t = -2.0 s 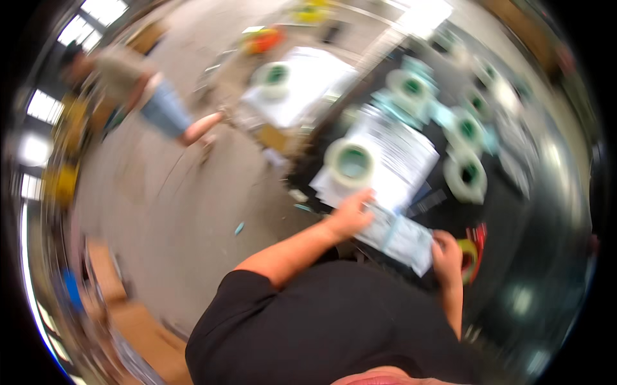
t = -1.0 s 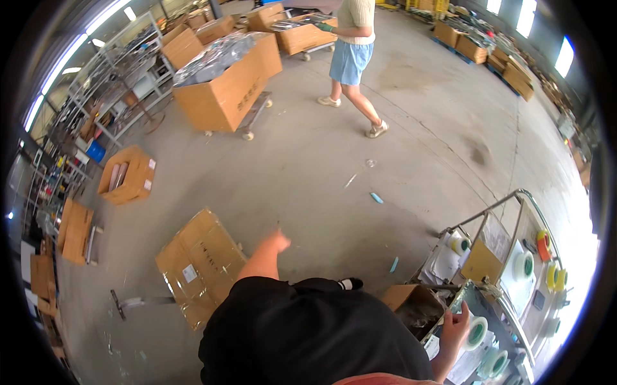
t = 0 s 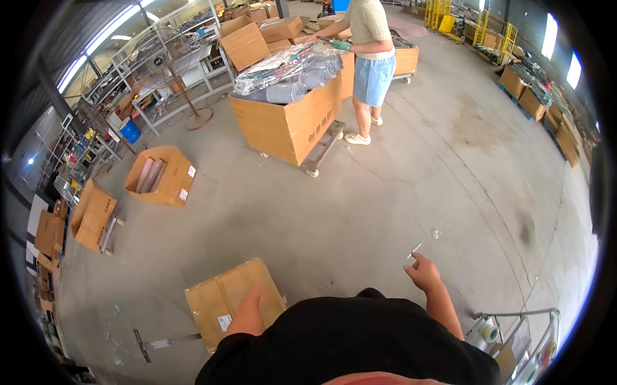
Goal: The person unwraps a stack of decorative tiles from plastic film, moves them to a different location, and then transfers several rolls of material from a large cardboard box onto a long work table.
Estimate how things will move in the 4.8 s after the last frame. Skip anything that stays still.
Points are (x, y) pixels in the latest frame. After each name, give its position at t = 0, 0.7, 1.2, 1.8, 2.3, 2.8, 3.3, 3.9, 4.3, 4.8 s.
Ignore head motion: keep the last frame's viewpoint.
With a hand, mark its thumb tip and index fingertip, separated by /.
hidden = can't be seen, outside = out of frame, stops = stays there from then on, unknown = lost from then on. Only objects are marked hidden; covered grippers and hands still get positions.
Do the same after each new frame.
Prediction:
folded patterned mat in clear wrap: (281, 63) (281, 63) (260, 58) (257, 57) (258, 42) (277, 17) (277, 17) (277, 17) (277, 17) hidden
large clear plastic bag: (284, 75) (284, 75) (284, 75) (284, 75) (284, 75) (284, 75) (284, 75) (284, 75) (274, 80) (271, 80)
left hand: (267, 287)/(262, 284) (242, 154)/(239, 153) (253, 80)/(254, 76) (266, 75)/(266, 76) (260, 58)/(262, 59) (275, 79)/(281, 64) (271, 80)/(275, 73) (271, 77)/(274, 72) (272, 70)/(270, 71) (256, 81)/(256, 82)
right hand: (407, 270)/(414, 256) (329, 135)/(333, 131) (306, 114)/(316, 114) (311, 120)/(322, 123) (308, 111)/(318, 114) (302, 114)/(312, 118) (301, 116)/(311, 121) (301, 122)/(311, 126) (301, 113)/(311, 116) (300, 59)/(308, 54)

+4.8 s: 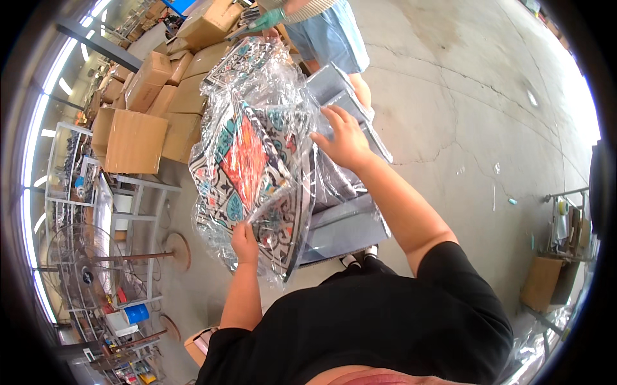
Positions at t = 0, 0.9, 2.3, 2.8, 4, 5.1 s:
folded patterned mat in clear wrap: (238, 159) (250, 179) (230, 157) (230, 157) hidden hidden
large clear plastic bag: (275, 207) (283, 200) (266, 228) (253, 216) (259, 195) (292, 169)
stack of patterned mats: (280, 226) (292, 198) (277, 226) (256, 208) (259, 191) (294, 165)
left hand: (249, 227)/(249, 225) (255, 247)/(252, 238) (230, 252)/(224, 243) (224, 247)/(208, 246) (225, 243)/(224, 239) (250, 228)/(244, 219)
right hand: (316, 139)/(320, 115) (330, 179)/(341, 143) (295, 206)/(314, 170) (326, 182)/(331, 146) (289, 246)/(289, 247) (342, 151)/(351, 145)

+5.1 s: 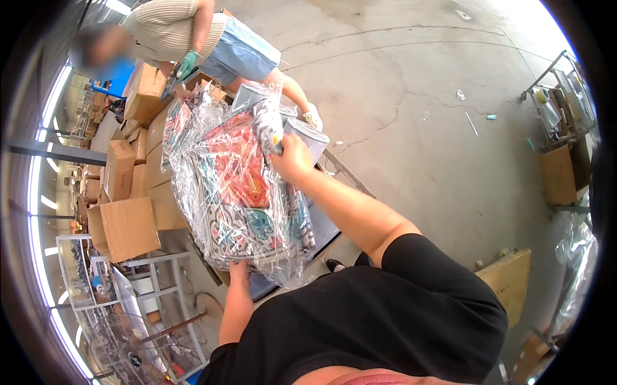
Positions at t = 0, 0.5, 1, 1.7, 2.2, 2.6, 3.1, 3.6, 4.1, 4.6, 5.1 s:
large clear plastic bag: (249, 193) (241, 205) (236, 207) (243, 204) (241, 211) (240, 208) (235, 211) (244, 215) (246, 213) (282, 185) (222, 238)
stack of patterned mats: (249, 188) (238, 198) (228, 198) (235, 198) (226, 204) (227, 200) (224, 205) (229, 217) (223, 219) (267, 183) (186, 265)
left hand: (246, 259)/(239, 253) (246, 267)/(241, 263) (250, 262)/(245, 261) (252, 263)/(244, 260) (251, 259)/(245, 257) (251, 262)/(245, 260) (254, 263)/(247, 263) (248, 261)/(248, 260) (245, 257)/(244, 254) (266, 281)/(267, 270) (193, 257)/(199, 251)
right hand: (275, 157)/(281, 147) (265, 192)/(273, 185) (240, 223)/(242, 190) (263, 204)/(277, 167) (260, 211)/(261, 186) (252, 238)/(245, 201) (239, 219)/(234, 198) (254, 191)/(255, 179) (259, 182)/(273, 153) (300, 86)/(302, 76) (277, 286)/(249, 254)

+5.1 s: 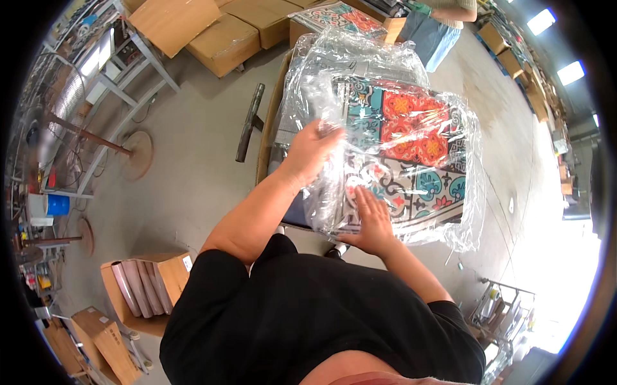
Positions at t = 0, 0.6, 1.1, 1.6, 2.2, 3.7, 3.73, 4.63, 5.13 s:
large clear plastic bag: (386, 159) (382, 153) (370, 172) (347, 154) (366, 111) (353, 149) (353, 150) (339, 140) (329, 205)
stack of patterned mats: (397, 154) (397, 154) (397, 154) (397, 154) (399, 138) (227, 79) (217, 70) (271, 15) (323, 4)
left hand: (344, 133)/(340, 131) (346, 155)/(349, 143) (373, 199)/(387, 208) (341, 146)/(343, 146) (351, 118)/(355, 94) (269, 177)/(269, 178) (269, 162)/(270, 169) outside/(344, 3) unknown
right hand: (343, 236)/(360, 188) (419, 198)/(422, 199) (371, 208)/(379, 182) (364, 206)/(360, 196) (340, 199)/(331, 174) (356, 181)/(382, 179) (355, 183)/(382, 180) (292, 226)/(341, 219) (323, 247)/(352, 274)

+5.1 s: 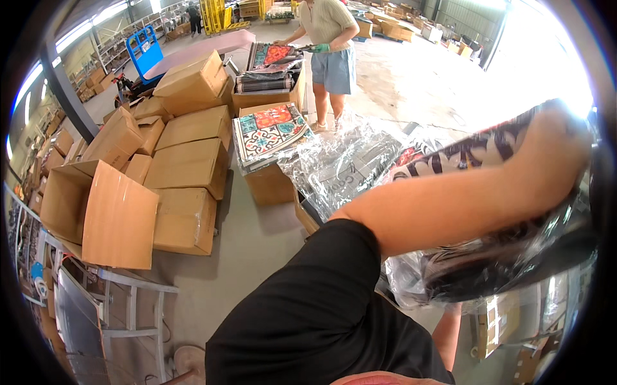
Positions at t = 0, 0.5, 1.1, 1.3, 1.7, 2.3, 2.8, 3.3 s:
large clear plastic bag: (434, 265) (400, 231) (367, 137) (367, 137) (367, 137) (367, 137) (404, 234) (408, 244)
stack of patterned mats: (501, 212) (458, 129) (293, 76) (269, 105) (276, 141) (278, 132) stops
stack of patterned mats: (410, 154) (410, 154) (410, 154) (410, 154) (410, 154) (410, 154) (410, 154) (425, 194)
left hand: (574, 131)/(569, 140) (470, 7)/(473, 20) (265, 26)/(272, 25) (228, 87)/(233, 87) (253, 174)/(250, 175) (379, 189)/(389, 162) (345, 253)/(353, 255) (366, 200)/(366, 203)
right hand: (443, 284)/(469, 275) (439, 253)/(458, 245) (349, 101)/(344, 104) (328, 101)/(338, 99) (326, 156)/(332, 152) (359, 225)/(355, 213) (383, 244)/(393, 241) (356, 214)/(388, 214)

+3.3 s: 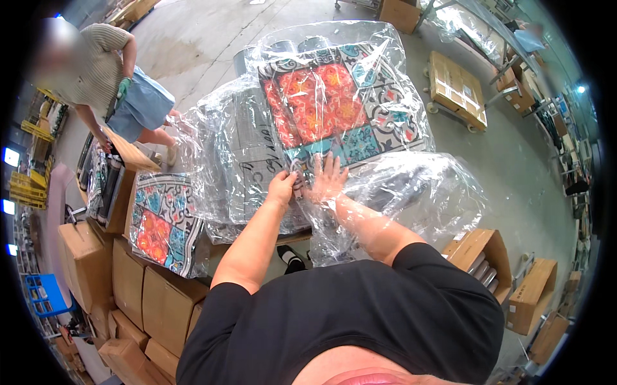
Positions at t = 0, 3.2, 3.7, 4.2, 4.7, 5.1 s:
large clear plastic bag: (366, 154) (288, 130) stops
stack of patterned mats: (339, 108) (104, 191) (154, 244) (165, 227) stops
left hand: (294, 172)/(297, 171) (122, 261)/(130, 235) (163, 263)/(152, 256) (159, 256)/(157, 256) (148, 256)/(143, 257) (98, 338)/(112, 353)

